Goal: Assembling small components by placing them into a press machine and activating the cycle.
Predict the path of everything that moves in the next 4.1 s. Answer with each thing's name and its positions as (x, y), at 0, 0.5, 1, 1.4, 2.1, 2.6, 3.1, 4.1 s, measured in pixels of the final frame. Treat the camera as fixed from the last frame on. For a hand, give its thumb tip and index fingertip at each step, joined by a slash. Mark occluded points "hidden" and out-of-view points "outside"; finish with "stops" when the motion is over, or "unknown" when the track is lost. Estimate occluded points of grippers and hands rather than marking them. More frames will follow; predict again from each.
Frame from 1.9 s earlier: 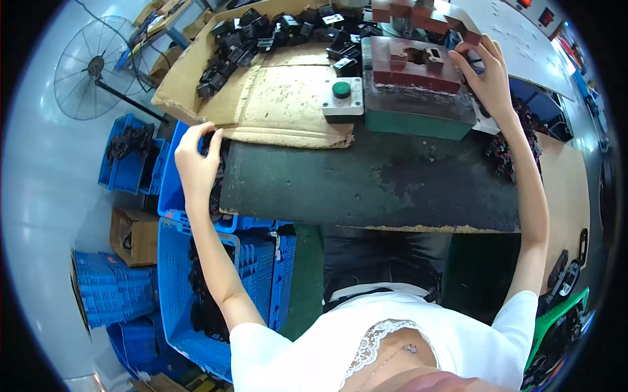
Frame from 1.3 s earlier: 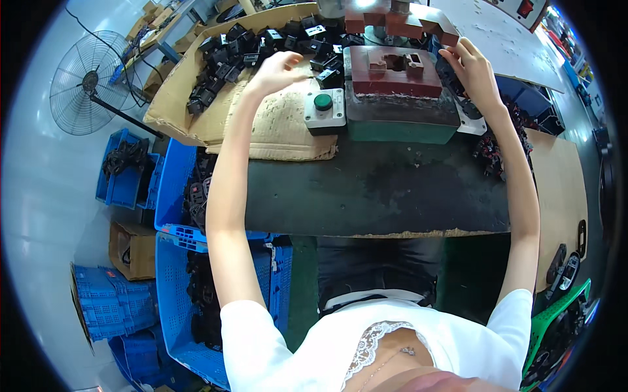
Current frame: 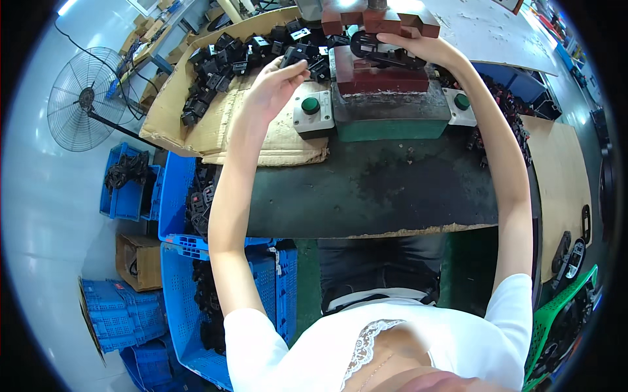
black socket module: (293, 59) (336, 47) (376, 42) (381, 45) (381, 51) stops
red rocker switch: hidden hidden hidden hidden hidden (487, 112) (462, 77) (402, 50)
left hand: (297, 62)/(301, 59) (368, 59)/(355, 37) (385, 59)/(371, 38) (383, 63)/(368, 36) (357, 63)/(351, 46) (313, 114)/(313, 99) (312, 114)/(311, 96) (315, 111)/(315, 86)
right hand: (376, 43)/(383, 36) (379, 43)/(379, 35) (501, 84)/(496, 77) (489, 122)/(481, 111) (492, 121)/(486, 115) (493, 125)/(484, 112) (470, 88)/(456, 71) (413, 51)/(408, 43)

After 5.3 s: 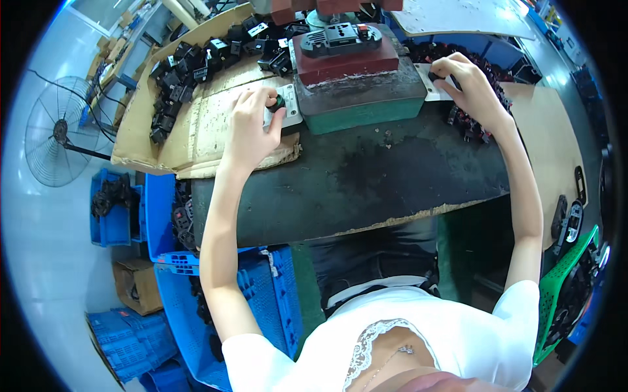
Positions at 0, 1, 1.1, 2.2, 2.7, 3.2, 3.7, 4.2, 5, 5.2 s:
black oval power strip housing: (341, 40) (341, 40) (341, 40) (303, 58) (160, 171) hidden hidden hidden hidden hidden
black socket module: (341, 34) (341, 34) (341, 34) (303, 58) (160, 169) hidden hidden hidden hidden hidden
red rocker switch: (363, 31) (363, 31) (363, 31) (331, 52) (166, 155) hidden hidden hidden hidden hidden
black oval power strip housing: (580, 184) hidden hidden (560, 121) (337, 40) stops
black socket module: hidden hidden hidden hidden hidden hidden (281, 60) (269, 79) (266, 75) (261, 50)
left hand: (280, 111)/(276, 100) (262, 102)/(259, 89) (256, 101)/(252, 86) (300, 82)/(289, 40) (173, 181)/(150, 167) (197, 119)/(192, 108) (289, 75)/(287, 49) (255, 74)/(265, 67) (270, 88)/(263, 70) (266, 59)/(254, 43)
right hand: (440, 81)/(437, 68) (581, 147)/(587, 152) (580, 155)/(586, 160) (552, 108)/(554, 115) (345, 61)/(321, 44) (350, 50)/(326, 31) (465, 91)/(451, 67) (484, 97)/(472, 84) (490, 81)/(487, 76) (458, 86)/(457, 76)

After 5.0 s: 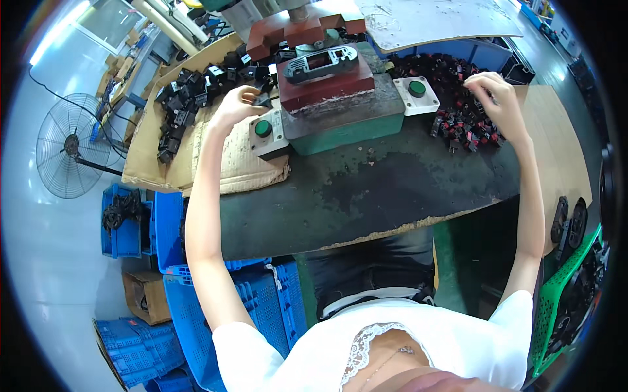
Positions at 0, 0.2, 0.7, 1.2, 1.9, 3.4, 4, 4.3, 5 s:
black socket module: (261, 99) (253, 77) (282, 59) (311, 52) (320, 56) (322, 57) (322, 57) (322, 57) (316, 59)
red rocker switch: hidden hidden (440, 86) (384, 46) (343, 51) (343, 51) (343, 51) (343, 51) (336, 56)
left hand: (265, 111)/(259, 94) (257, 85)/(246, 71) (302, 56)/(293, 41) (319, 60)/(305, 42) (316, 66)/(313, 53) (273, 132)/(270, 130) (274, 131)/(271, 128) (270, 128)/(265, 115) (307, 75)/(304, 54)
right hand: (475, 86)/(472, 82) (446, 95)/(444, 85) (446, 93)/(439, 84) (386, 49)/(380, 47) (346, 55)/(341, 43) (429, 94)/(428, 88) (427, 94)/(433, 88) (567, 140)/(575, 138) (576, 183)/(577, 183)

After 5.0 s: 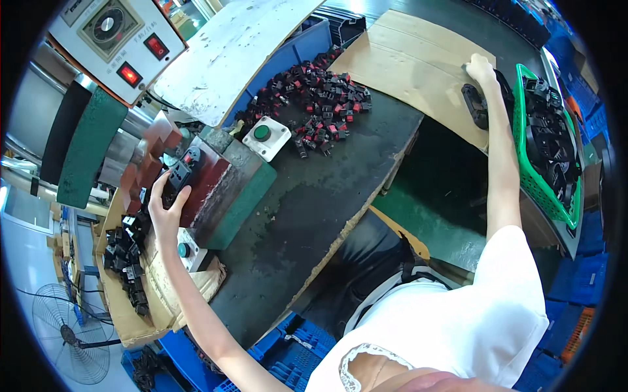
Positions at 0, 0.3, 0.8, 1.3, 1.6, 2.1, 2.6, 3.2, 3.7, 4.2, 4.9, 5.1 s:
black oval power strip housing: (181, 176) (171, 180) (198, 219) (183, 251) (173, 289) (175, 364) hidden hidden hidden hidden hidden hidden
black socket module: (180, 171) (170, 176) (193, 220) (179, 254) (172, 292) (175, 363) hidden hidden hidden hidden hidden hidden
red rocker switch: (189, 159) (177, 161) (203, 199) (186, 235) (173, 278) (170, 353) hidden hidden hidden hidden hidden hidden
black oval power strip housing: (475, 73) (467, 72) (461, 58) (375, 37) (199, 179) (172, 191) (185, 171) stops
black socket module: hidden hidden hidden hidden hidden hidden hidden (131, 218) (139, 213) (163, 183) (175, 169) (179, 168)
left hand: (184, 187)/(171, 171) (180, 192)/(162, 184) (215, 235)/(181, 218) (204, 266)/(167, 247) (191, 298)/(157, 287) (181, 364)/(164, 368) (148, 236)/(143, 222) (121, 222)/(117, 212) (143, 213)/(137, 201) (179, 173)/(164, 166) (184, 178)/(172, 162) (185, 180)/(177, 168)
right hand: (466, 61)/(467, 59) (465, 76)/(468, 68) (451, 43)/(460, 59) (376, 45)/(381, 40) (222, 191)/(214, 174) (189, 191)/(175, 189) (201, 161)/(174, 153) (287, 67)/(280, 64) (325, 95)/(313, 99) (308, 98)/(303, 96) (300, 108)/(285, 107) (297, 109)/(284, 107)

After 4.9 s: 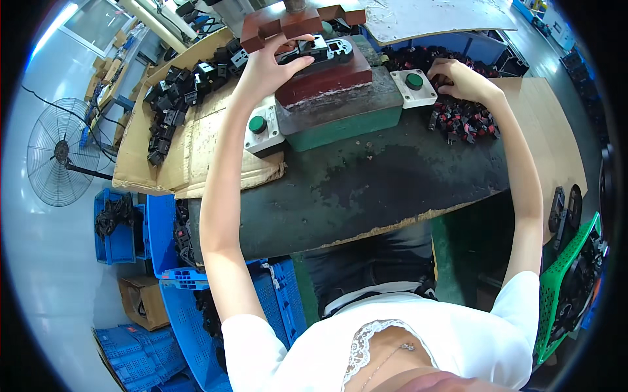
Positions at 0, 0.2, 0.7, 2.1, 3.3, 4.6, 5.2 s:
red rocker switch: hidden (436, 80) (408, 52) (330, 45) stops
left hand: (312, 60)/(309, 39) (312, 63)/(310, 47) (310, 69)/(306, 50) (263, 130)/(261, 119) (272, 126)/(266, 107) (265, 126)/(255, 115) (271, 125)/(261, 106)
right hand: (443, 89)/(432, 77) (441, 88)/(431, 77) (410, 56)/(394, 46) (340, 45)/(341, 38) (425, 90)/(423, 80) (414, 88)/(416, 78) (415, 87)/(417, 78)

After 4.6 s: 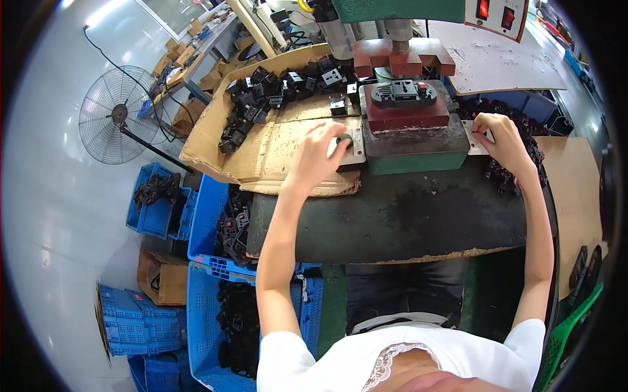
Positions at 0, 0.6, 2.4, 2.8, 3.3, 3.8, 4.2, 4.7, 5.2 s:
black oval power strip housing: (403, 94) (403, 94) (396, 92) (378, 109) (391, 163) (264, 192) (224, 227) hidden hidden
black socket module: (403, 89) (403, 89) (399, 88) (381, 107) (391, 162) (261, 194) (223, 227) hidden hidden
red rocker switch: (422, 88) (422, 88) (419, 89) (402, 105) (419, 159) (279, 186) (234, 219) hidden hidden
black oval power strip housing: (578, 268) (578, 268) (578, 255) (586, 234) (562, 129) (411, 87) (401, 87) (400, 92) (396, 93)
black socket module: (338, 104) (338, 104) (338, 104) (338, 104) (338, 104) (338, 104) (338, 104) (337, 106) (319, 97)
left hand: (349, 144)/(342, 133) (355, 145)/(351, 126) (390, 104)/(380, 81) (362, 124)/(359, 91) (371, 178)/(377, 134) (272, 205)/(245, 174) (220, 227)/(210, 214) (336, 111)/(338, 93) (324, 94)/(323, 91)
right hand: (478, 137)/(481, 129) (479, 136)/(482, 129) (575, 232)/(584, 236) (587, 207)/(597, 201) (565, 117)/(575, 108) (403, 108)/(394, 92) (385, 103)/(373, 86) (424, 121)/(409, 86) (529, 140)/(526, 132)

